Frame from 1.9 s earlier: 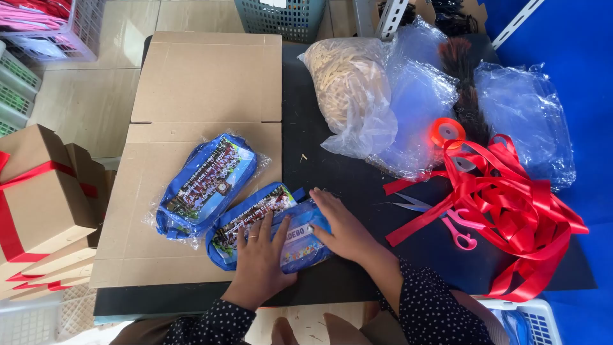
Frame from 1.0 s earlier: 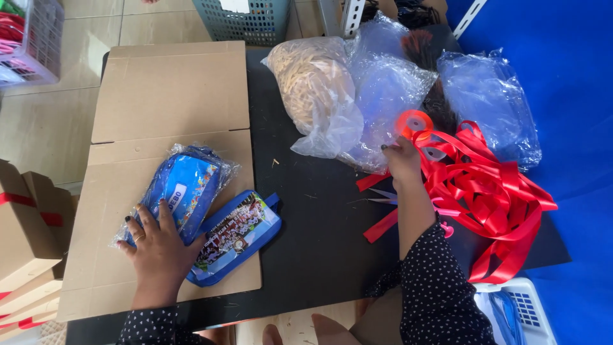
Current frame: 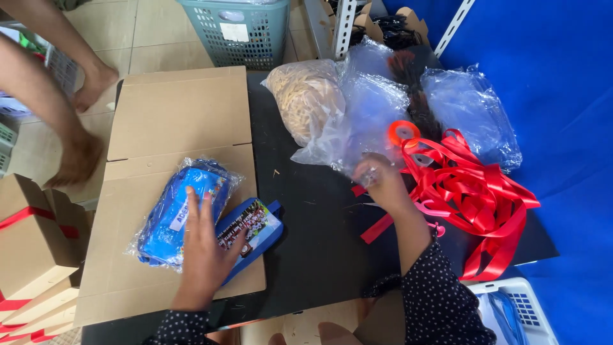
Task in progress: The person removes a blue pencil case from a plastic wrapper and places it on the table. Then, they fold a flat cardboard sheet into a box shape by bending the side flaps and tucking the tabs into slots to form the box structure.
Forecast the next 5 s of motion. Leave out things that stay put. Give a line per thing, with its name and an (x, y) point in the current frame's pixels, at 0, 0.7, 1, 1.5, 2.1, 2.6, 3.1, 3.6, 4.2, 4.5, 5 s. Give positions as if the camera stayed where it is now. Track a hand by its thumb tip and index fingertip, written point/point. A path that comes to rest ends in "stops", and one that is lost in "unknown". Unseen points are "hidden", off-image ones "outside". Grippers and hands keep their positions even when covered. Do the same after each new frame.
clear plastic wrapper: (369, 139) (312, 212) (316, 207) (316, 209) (316, 204) (260, 196) stops
left hand: (244, 234)/(210, 193) (311, 271)/(314, 238) (296, 256)/(306, 240) (290, 266)/(303, 247) (278, 267)/(291, 244) (184, 245)/(184, 213) (194, 246)/(182, 204) (200, 264)/(175, 202) (199, 257)/(173, 194) (204, 257)/(176, 195) (206, 259)/(177, 195)
right hand: (361, 180)/(357, 177) (334, 206)/(327, 206) (342, 210)/(329, 178) (361, 193)/(341, 183) (375, 179)/(355, 174) (366, 189)/(362, 156) (336, 195)/(329, 175) (346, 186)/(339, 184) (342, 190)/(338, 184) (337, 195)/(335, 181) (340, 187)/(339, 182)

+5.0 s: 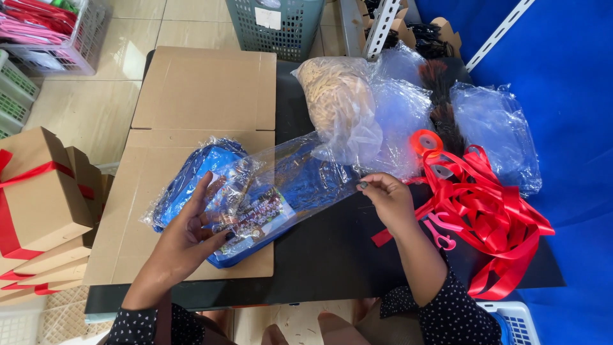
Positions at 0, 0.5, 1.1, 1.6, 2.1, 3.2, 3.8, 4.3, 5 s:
blue pencil case labelled NICO: (251, 226) (251, 226) (251, 226) (251, 226) (254, 225) (334, 244) (296, 228) (289, 231) (305, 240)
clear plastic wrapper: (283, 187) (282, 184) (284, 172) (244, 178) (217, 168) (225, 168) (234, 162) (241, 163) (252, 166)
left hand: (228, 237)/(209, 170) (228, 235)/(207, 169) (196, 204)/(184, 175) (246, 218)/(243, 207) (234, 214)/(210, 192) (237, 207)/(227, 192) (240, 200)/(253, 197) (258, 206)/(252, 196) (257, 207)/(255, 197)
right hand: (362, 186)/(362, 181) (367, 178)/(362, 175) (335, 201)/(337, 190) (297, 238)/(295, 212) (296, 233)/(300, 213) (382, 244)/(385, 227) (337, 243)/(340, 236) (323, 236)/(321, 214) (323, 239)/(310, 222)

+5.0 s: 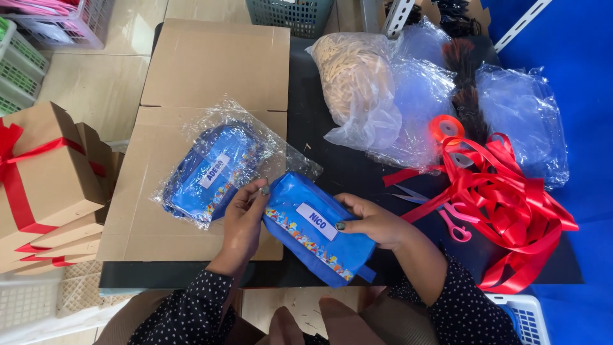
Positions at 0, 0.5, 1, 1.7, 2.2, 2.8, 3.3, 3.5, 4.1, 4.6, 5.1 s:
blue pencil case labelled NICO: (318, 228) (322, 243) (325, 244) (327, 233) (318, 224) (304, 204) (299, 195) (301, 195) (305, 194) (305, 195) (301, 189)
clear plastic wrapper: (263, 149) (274, 152) (283, 155) (282, 156) (287, 160) (288, 169) (286, 177) (287, 178) (292, 180) (292, 183) (294, 185)
left hand: (269, 191)/(266, 181) (275, 203)/(270, 191) (274, 197)/(276, 192) (276, 199)/(279, 194) (288, 208)/(288, 201) (289, 207)/(293, 196) (291, 208)/(291, 190) (287, 213)/(286, 187) (292, 222)/(286, 186) (286, 228)/(290, 189) (295, 238)/(295, 191)
right hand: (336, 227)/(323, 209) (342, 235)/(321, 196) (343, 234)/(318, 209) (343, 223)/(323, 198) (333, 224)/(330, 197) (336, 255)/(333, 176) (341, 210)/(338, 183) (344, 203)/(337, 180) (345, 196)/(332, 181) (346, 195)/(335, 181) (337, 212)/(340, 181)

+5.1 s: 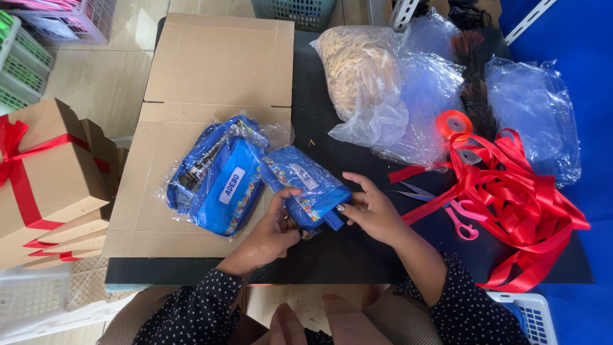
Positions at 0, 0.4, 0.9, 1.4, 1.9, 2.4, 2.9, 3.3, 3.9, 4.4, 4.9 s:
blue pencil case labelled NICO: (304, 186) (301, 181) (305, 179) (309, 166) (312, 168) (311, 168) (312, 174) stops
clear plastic wrapper: (297, 182) (297, 182) (305, 187) (309, 176) stops
left hand: (298, 235)/(298, 188) (312, 247)/(314, 203) (317, 258)/(331, 230) (293, 217)/(299, 207) (293, 236)/(288, 195) (303, 225)/(305, 224) (298, 217)/(297, 221) (292, 210)/(295, 216) (295, 207)/(298, 196) (318, 229)/(321, 204) (311, 220)/(321, 205)
right hand: (340, 209)/(344, 177) (341, 208)/(343, 183) (344, 205)/(347, 203) (330, 243)/(317, 202) (327, 214)/(323, 215) (333, 212)/(325, 208) (337, 211)/(337, 219) (338, 206)/(339, 200) (336, 199)/(341, 193) (348, 192)/(340, 181) (332, 224)/(326, 202)

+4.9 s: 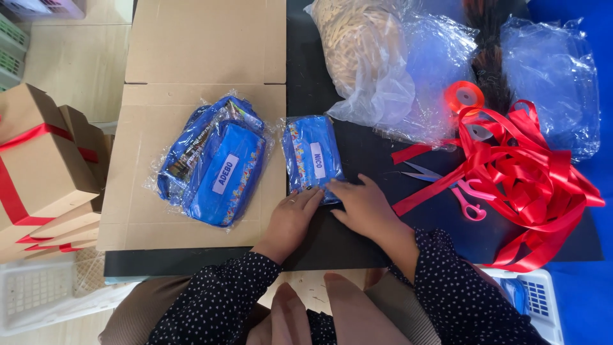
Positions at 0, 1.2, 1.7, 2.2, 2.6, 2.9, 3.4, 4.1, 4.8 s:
wrapped blue pencil case labelled ADEBO: (225, 174) (225, 174) (225, 174) (225, 174) (225, 174) (216, 175) (257, 169) (319, 179) (424, 142)
blue pencil case labelled NICO: (314, 160) (324, 184) (324, 185) (324, 201) (234, 159) (247, 157) (291, 168) (348, 177) (452, 137)
wrapped blue pencil case with group photo: (196, 148) (196, 148) (196, 148) (196, 148) (196, 148) (204, 143) (227, 155) (299, 168) (403, 139)
clear plastic wrapper: (312, 160) (324, 184) (324, 185) (324, 201) (235, 159) (248, 157) (291, 168) (347, 179) (452, 139)
flat brown cardboard box sheet: (202, 106) (202, 106) (202, 106) (202, 106) (202, 106) (202, 106) (202, 106) (202, 106) (208, 120)
left hand: (313, 206)/(323, 191) (317, 210)/(320, 178) (319, 212)/(318, 180) (305, 216)/(297, 184) (217, 189)/(175, 157) (234, 189)/(175, 151) (242, 163)/(186, 158) (329, 227)/(322, 187) (260, 258)/(268, 209)
right hand: (335, 210)/(328, 187) (327, 185)/(337, 148) (328, 189)/(336, 151) (343, 177)/(342, 148) (337, 184)/(341, 151) (311, 203)/(305, 188) (314, 187)/(307, 181) (344, 187)/(339, 172) (453, 158)/(479, 136)

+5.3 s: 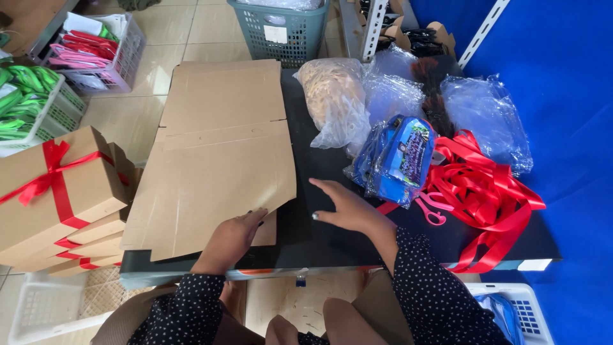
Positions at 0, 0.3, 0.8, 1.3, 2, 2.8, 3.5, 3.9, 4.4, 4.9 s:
flat brown cardboard box sheet: (220, 149) (221, 150) (221, 150) (218, 158) (218, 160) (220, 162) (216, 159) stops
left hand: (256, 226)/(266, 212) (280, 231)/(284, 219) (248, 236)/(255, 227) (243, 238)/(240, 226) (266, 261)/(252, 228) (226, 256)/(208, 232) (225, 281)/(213, 235) (213, 267)/(217, 238) (211, 272)/(216, 242) (198, 264)/(209, 267)
right hand: (316, 215)/(311, 179) (303, 220)/(299, 213) (300, 219)/(289, 209) (274, 228)/(269, 213) (263, 252)/(256, 223) (311, 235)/(320, 210) (295, 276)/(321, 214) (391, 259)/(375, 233) (393, 260)/(376, 236) (329, 260)/(333, 221)

